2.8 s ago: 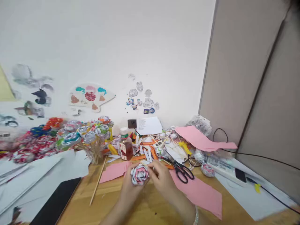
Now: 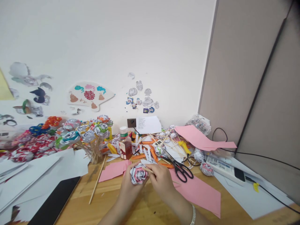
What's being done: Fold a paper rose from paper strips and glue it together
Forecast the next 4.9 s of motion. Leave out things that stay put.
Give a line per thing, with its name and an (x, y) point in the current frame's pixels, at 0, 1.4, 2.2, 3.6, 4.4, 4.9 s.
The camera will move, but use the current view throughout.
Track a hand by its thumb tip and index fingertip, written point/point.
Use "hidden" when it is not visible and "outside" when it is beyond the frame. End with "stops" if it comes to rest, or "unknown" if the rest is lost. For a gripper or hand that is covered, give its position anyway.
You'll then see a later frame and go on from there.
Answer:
left hand: (147, 175)/(140, 164) (151, 181)/(144, 164) (146, 176)/(141, 164) stops
right hand: (150, 170)/(142, 167) (148, 168)/(141, 166) (148, 168)/(142, 166) (145, 169)/(139, 164) (149, 168)/(146, 171) (149, 167)/(147, 175)

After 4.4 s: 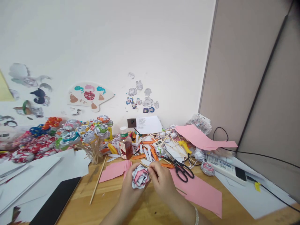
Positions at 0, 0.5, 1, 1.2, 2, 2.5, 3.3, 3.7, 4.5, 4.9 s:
left hand: (147, 177)/(141, 165) (146, 177)/(144, 165) (146, 179)/(147, 169) (145, 178)/(142, 165) (144, 178)/(140, 165) (145, 177)/(140, 164) stops

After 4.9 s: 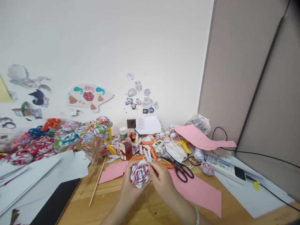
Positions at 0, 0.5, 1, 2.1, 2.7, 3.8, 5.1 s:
left hand: (148, 177)/(139, 164) (147, 176)/(137, 164) (148, 177)/(139, 164) (148, 177)/(140, 164) (147, 178)/(140, 165) (147, 175)/(137, 164) (143, 173)/(135, 162)
right hand: (149, 167)/(144, 169) (150, 169)/(145, 170) (152, 168)/(146, 171) (150, 169)/(148, 171) (151, 167)/(148, 171) (154, 166)/(148, 162) (149, 170)/(145, 172)

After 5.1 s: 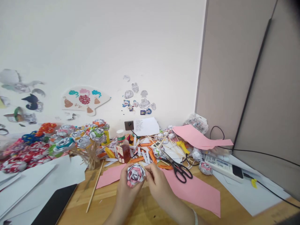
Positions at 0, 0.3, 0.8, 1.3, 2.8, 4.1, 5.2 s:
pink and white paper rose: (135, 175) (136, 176) (137, 176) (135, 175) (137, 179) (137, 178) (141, 178)
thin wooden stick: (160, 182) (160, 183) (160, 181) (160, 180) (161, 185) (164, 187) (169, 177)
left hand: (141, 176)/(133, 165) (142, 177)/(135, 168) (142, 177)/(134, 169) (141, 175)/(132, 168) (141, 180)/(135, 170) (140, 179)/(135, 169) (141, 180)/(141, 169)
right hand: (147, 173)/(143, 174) (147, 173)/(145, 176) (147, 171)/(148, 178) (150, 169)/(147, 174) (149, 173)/(145, 181) (146, 173)/(143, 175) (146, 169)/(147, 175)

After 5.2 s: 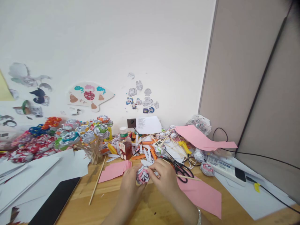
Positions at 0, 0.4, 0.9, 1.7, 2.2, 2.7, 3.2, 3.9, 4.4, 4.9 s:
thin wooden stick: (172, 176) (174, 176) (175, 175) (171, 174) (172, 174) (170, 174) (168, 174) (164, 176) (164, 176) (170, 176)
left hand: (143, 177)/(143, 167) (142, 178)/(143, 166) (143, 179)/(144, 168) (140, 179)/(143, 167) (141, 179)/(143, 167) (141, 179)/(145, 164) (145, 178)/(145, 161) (148, 176)/(140, 158) (148, 175)/(141, 160) (148, 177)/(145, 163)
right hand: (149, 166)/(149, 173) (149, 169)/(146, 172) (150, 169)/(148, 172) (150, 169)/(148, 170) (150, 169)/(147, 171) (155, 163)/(150, 163) (152, 165)/(149, 166) (152, 165)/(146, 164) (150, 167)/(145, 166) (150, 167)/(149, 170)

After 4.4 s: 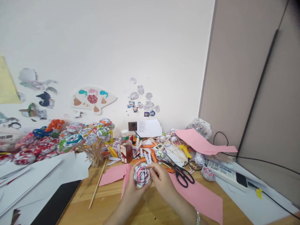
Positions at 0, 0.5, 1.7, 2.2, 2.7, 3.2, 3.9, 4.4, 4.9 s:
pink and white paper rose: (142, 176) (143, 178) (144, 180) stops
thin wooden stick: (165, 180) (171, 180) (176, 177) (175, 176) (176, 178) (175, 178) (176, 178) (174, 176) (172, 178)
left hand: (149, 179)/(141, 163) (148, 181)/(145, 166) (145, 182)/(147, 168) (147, 182)/(148, 168) (146, 184)/(149, 169) stops
right hand: (151, 170)/(146, 170) (151, 170)/(150, 173) (152, 171)/(150, 175) (152, 173)/(147, 174) (149, 172)/(150, 175) (150, 171)/(150, 174) stops

